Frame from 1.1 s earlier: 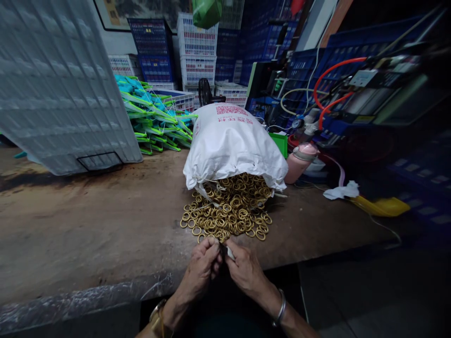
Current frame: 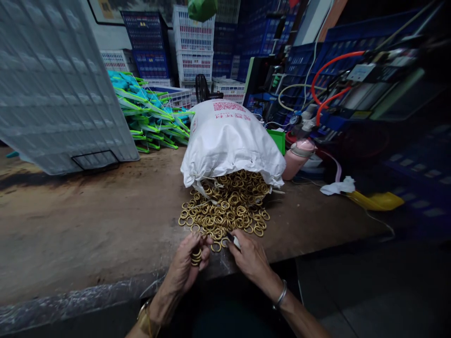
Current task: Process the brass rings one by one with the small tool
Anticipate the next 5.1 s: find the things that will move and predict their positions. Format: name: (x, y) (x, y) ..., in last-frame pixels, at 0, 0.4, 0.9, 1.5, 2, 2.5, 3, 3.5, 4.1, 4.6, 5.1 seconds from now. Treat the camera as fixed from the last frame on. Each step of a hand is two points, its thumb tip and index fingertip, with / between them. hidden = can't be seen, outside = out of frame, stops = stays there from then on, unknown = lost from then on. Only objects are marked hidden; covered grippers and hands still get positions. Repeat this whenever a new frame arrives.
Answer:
small white-handled knife: (235, 240) (233, 241) (234, 245) (231, 246) (227, 252) (226, 246) (224, 244) (231, 246) (232, 243) (224, 251) (224, 255)
bunch of brass rings: (196, 255) (199, 256) (205, 252) (204, 253) (199, 256) (193, 259) (194, 259) (201, 254) hidden hidden hidden
brass ring: (225, 242) (225, 241) (221, 246) (221, 244) (219, 245) (197, 245) hidden hidden hidden hidden hidden
left hand: (202, 233)/(204, 238) (203, 235)/(204, 243) (221, 244)/(221, 252) (219, 243)/(218, 252) (219, 246)/(216, 255) (198, 236)/(201, 243) (199, 240)/(199, 245) (217, 245)/(218, 253) (218, 247)/(217, 254) (215, 244)/(214, 251) (212, 252)/(210, 261)
right hand: (232, 241)/(230, 240) (233, 242)/(229, 241) (225, 241)/(225, 246) (227, 245)/(224, 249) (231, 258)/(220, 253) (227, 247)/(224, 245) (226, 246)/(221, 244) (223, 243)/(221, 244) (224, 237)/(224, 248) (226, 255)/(218, 252) (228, 259)/(220, 258)

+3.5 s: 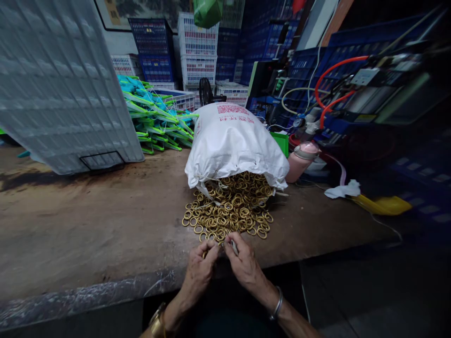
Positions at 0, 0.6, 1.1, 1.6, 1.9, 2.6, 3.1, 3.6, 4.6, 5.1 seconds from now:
small white-handled knife: (234, 247) (236, 244) (227, 252) (227, 256) (223, 245) (214, 241) (214, 242) (233, 236) (231, 237) (222, 250)
bunch of brass rings: (204, 254) hidden hidden hidden (191, 268) (189, 265) (192, 265) hidden hidden hidden
brass ring: (221, 245) (222, 247) (219, 246) (217, 251) (198, 249) hidden hidden hidden hidden hidden
brass ring: hidden hidden hidden hidden (210, 238) hidden hidden (216, 238) (219, 243) (214, 245)
left hand: (220, 246)/(221, 254) (222, 247)/(221, 255) (219, 244)/(217, 252) (216, 253)/(213, 262) (197, 246)/(201, 255) (195, 244)/(195, 250) (201, 242)/(200, 246) (213, 239)/(215, 242) (220, 244)/(217, 253) (217, 245)/(213, 255)
right hand: (226, 244)/(224, 244) (227, 238)/(227, 249) (229, 256)/(221, 253) (231, 261)/(223, 259) (227, 250)/(219, 245) (220, 243)/(213, 240) (221, 245)/(214, 243) (219, 234)/(220, 239) (222, 233)/(223, 244) (228, 255)/(217, 249)

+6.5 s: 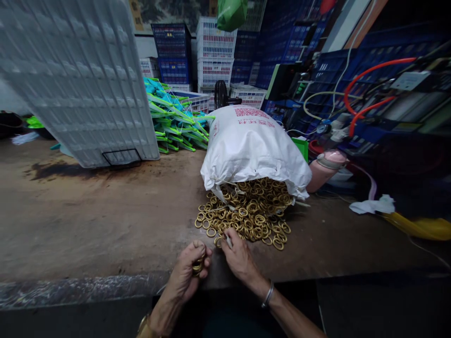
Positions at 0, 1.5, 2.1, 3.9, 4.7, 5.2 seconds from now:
small white-handled knife: (228, 240) (239, 244) (229, 255) (237, 249) (264, 243) (261, 246)
bunch of brass rings: (197, 266) (218, 272) (214, 270) hidden hidden hidden
left hand: (207, 247)/(204, 248) (228, 247)/(229, 258) (223, 246)/(222, 254) unknown
right hand: (223, 241)/(222, 241) (229, 240)/(227, 249) (234, 259)/(223, 254) (239, 251)/(232, 246) (252, 241)/(253, 249) (248, 247)/(250, 254)

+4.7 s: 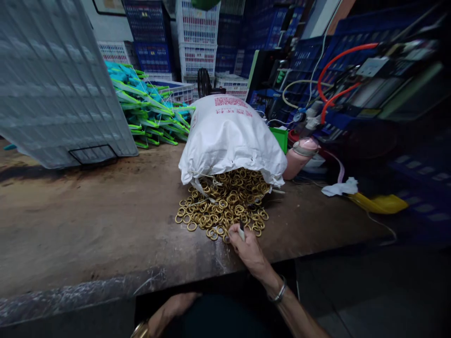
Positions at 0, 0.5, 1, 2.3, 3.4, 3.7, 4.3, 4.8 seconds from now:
small white-handled knife: (241, 232) (237, 236) (230, 236) (212, 256) (234, 241) (230, 243) (239, 239) (230, 243)
brass ring: (227, 238) (222, 238) (215, 238) (204, 252) (193, 254) (191, 252) (201, 255) hidden
brass ring: hidden hidden hidden hidden (226, 239) (224, 240) (222, 243) (213, 249)
right hand: (229, 232)/(231, 239) (224, 238)/(227, 244) (218, 233)/(220, 244) (217, 260)/(206, 260) (234, 241)/(229, 236) (232, 244)/(227, 241) (226, 236)/(227, 243) (216, 243)/(217, 249)

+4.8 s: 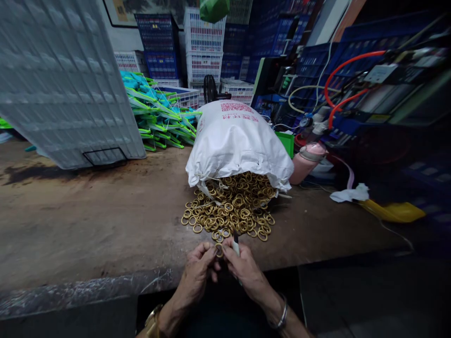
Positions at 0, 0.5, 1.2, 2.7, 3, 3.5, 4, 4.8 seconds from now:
small white-handled knife: (236, 246) (229, 253) (224, 258) (238, 237) (233, 241) (229, 246) (234, 239) (230, 240)
brass ring: hidden hidden hidden (221, 239) (216, 245) stops
left hand: (218, 247)/(218, 253) (217, 250)/(215, 254) (216, 250)/(210, 254) (214, 244)/(212, 242) (214, 244)/(213, 247) (214, 244)/(211, 250) (220, 250)/(216, 251) (222, 251)/(218, 261)
right hand: (222, 245)/(223, 252) (215, 250)/(214, 250) (225, 259)/(220, 261) (225, 235)/(225, 240) (220, 240)/(220, 246) (216, 244)/(214, 241) (218, 239)/(221, 247) (217, 239)/(225, 250)

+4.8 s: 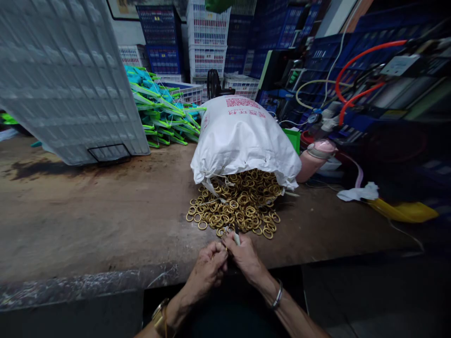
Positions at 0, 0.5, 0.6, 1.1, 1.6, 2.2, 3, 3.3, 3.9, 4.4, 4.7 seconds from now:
small white-handled knife: (235, 238) (230, 251) (229, 251) (236, 243) (220, 238) (241, 234) (231, 240) (231, 239) (226, 250) (227, 247) (230, 240)
brass ring: (223, 244) (223, 245) (222, 245) (224, 255) hidden hidden hidden hidden hidden hidden hidden
brass ring: hidden hidden hidden hidden hidden (223, 234) (219, 243) (219, 244) (218, 244) (219, 245) (210, 247)
left hand: (228, 248)/(224, 258) (224, 247)/(221, 256) (224, 248)/(220, 256) (220, 254)/(218, 264) (209, 249)/(210, 247) (214, 236)/(213, 237) (222, 244)/(222, 252) (222, 245)/(217, 251) (222, 244)/(215, 250) (221, 251)/(216, 259) (210, 246)/(208, 253)
right hand: (223, 237)/(230, 248) (235, 256)/(224, 253) (236, 259)/(224, 254) (240, 247)/(230, 241) (227, 241)/(220, 237) (226, 230)/(226, 236) (222, 237)/(224, 246) (220, 238)/(221, 248) (228, 255)/(221, 255) (236, 254)/(225, 244) (234, 242)/(226, 237)

